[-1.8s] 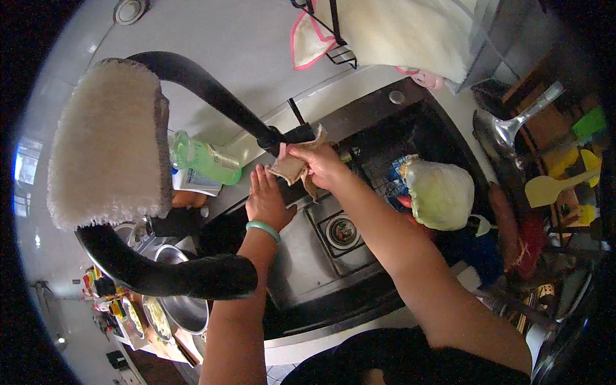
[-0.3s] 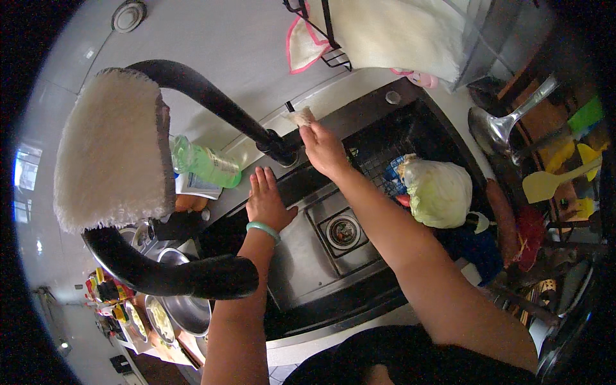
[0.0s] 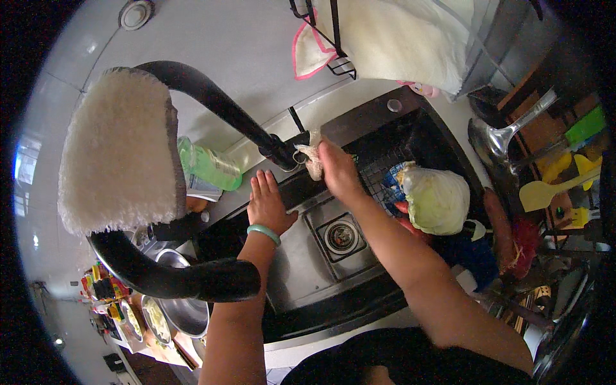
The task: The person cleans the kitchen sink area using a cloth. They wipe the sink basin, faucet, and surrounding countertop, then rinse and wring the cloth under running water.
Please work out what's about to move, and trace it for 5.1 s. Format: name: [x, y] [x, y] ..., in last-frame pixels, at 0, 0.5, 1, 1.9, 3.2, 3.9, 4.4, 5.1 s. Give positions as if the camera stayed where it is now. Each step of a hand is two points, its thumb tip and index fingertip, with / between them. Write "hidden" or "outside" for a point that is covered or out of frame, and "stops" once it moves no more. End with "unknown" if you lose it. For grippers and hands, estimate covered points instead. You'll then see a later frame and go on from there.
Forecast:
beige dishcloth: [313, 156] [320, 156] [332, 140] [313, 154] [315, 159] [294, 170] [271, 106] [270, 147]
right hand: [317, 148]/[312, 144] [307, 155]/[316, 134] [341, 124]/[339, 125] [309, 143]/[312, 129] [312, 152]/[320, 151] [295, 166]/[295, 168] [254, 150]/[264, 114] [265, 145]/[273, 132]

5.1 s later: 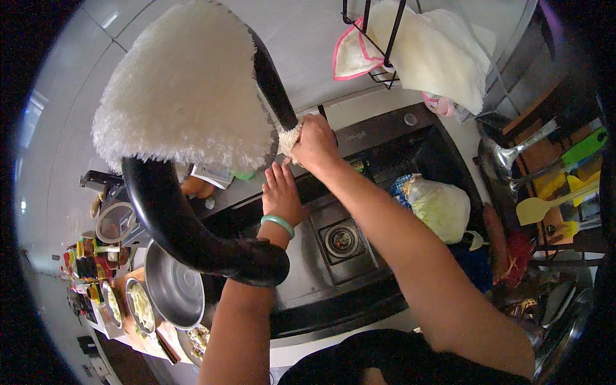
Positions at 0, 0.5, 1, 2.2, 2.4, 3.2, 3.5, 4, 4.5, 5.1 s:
beige dishcloth: [290, 141] [314, 136] [292, 130] [302, 146] [281, 153] [293, 153] [307, 153] [303, 149] [305, 157] [306, 171]
left hand: [308, 207]/[282, 164] [286, 170]/[279, 159] [269, 145]/[269, 131] [297, 123]/[305, 118] [274, 127]/[283, 125] [307, 157]/[296, 160] [307, 147]/[290, 140] [303, 144]/[293, 144] [312, 156]/[291, 143] [314, 190]/[316, 178]
right hand: [285, 138]/[295, 127] [305, 130]/[302, 127] [291, 128]/[294, 125] [326, 187]/[317, 178] [316, 190]/[308, 183] [330, 184]/[324, 176] [333, 192]/[326, 187] [338, 197]/[332, 193] [348, 209]/[341, 204] [343, 195]/[343, 178]

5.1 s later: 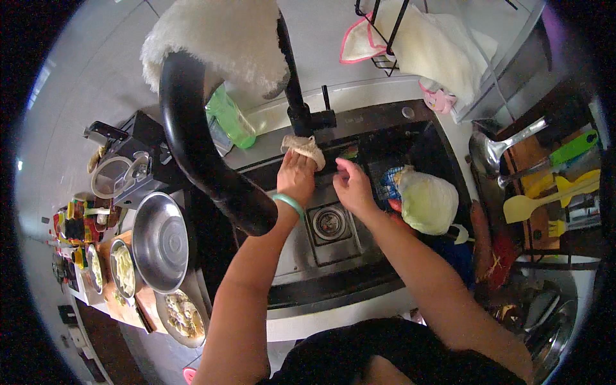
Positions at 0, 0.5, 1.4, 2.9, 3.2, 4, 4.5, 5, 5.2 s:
beige dishcloth: [304, 148] [327, 172] [290, 173] [318, 186] [306, 189] [304, 177] [300, 179] [320, 197] [319, 183]
left hand: [310, 167]/[313, 156] [333, 196]/[331, 182] [290, 181]/[293, 180] [317, 193]/[321, 177] [304, 182]/[297, 171] [296, 149]/[287, 153] [290, 146]/[285, 150] [314, 174]/[311, 174] [308, 172]/[307, 170]
right hand: [337, 175]/[339, 159] [333, 170]/[325, 174] [300, 194]/[293, 176] [318, 163]/[322, 161] [309, 173]/[305, 175] [303, 151]/[299, 157] [298, 154]/[295, 161] [320, 172]/[316, 175] [318, 163]/[316, 168]

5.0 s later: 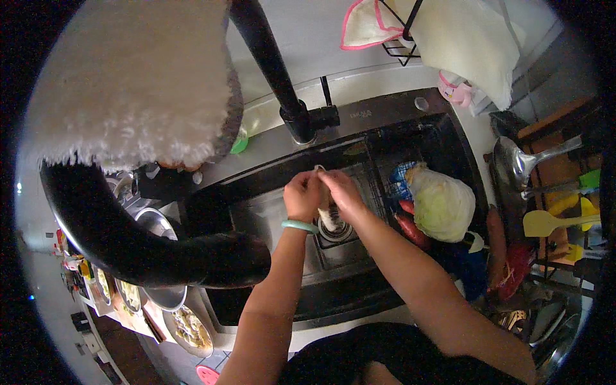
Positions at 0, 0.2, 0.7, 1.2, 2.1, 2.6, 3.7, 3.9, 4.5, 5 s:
beige dishcloth: [324, 199] [322, 185] [324, 172] [325, 184] [328, 174] [331, 190] [283, 140] [299, 194] [266, 256] [197, 155]
left hand: [316, 175]/[313, 175] [309, 174]/[308, 171] [311, 164]/[311, 166] [308, 170]/[301, 165] [302, 175]/[288, 146] [317, 167]/[307, 154] [289, 165]/[291, 143] [293, 185]/[295, 169] [217, 245]/[228, 225] [126, 165]/[152, 127]
right hand: [322, 173]/[319, 175] [320, 164]/[318, 168] [320, 135]/[321, 140] [313, 147]/[316, 151] [315, 139]/[316, 145] [323, 160]/[323, 166] [333, 222]/[333, 217] [340, 224]/[342, 216] [284, 271]/[290, 245] [194, 151]/[234, 122]

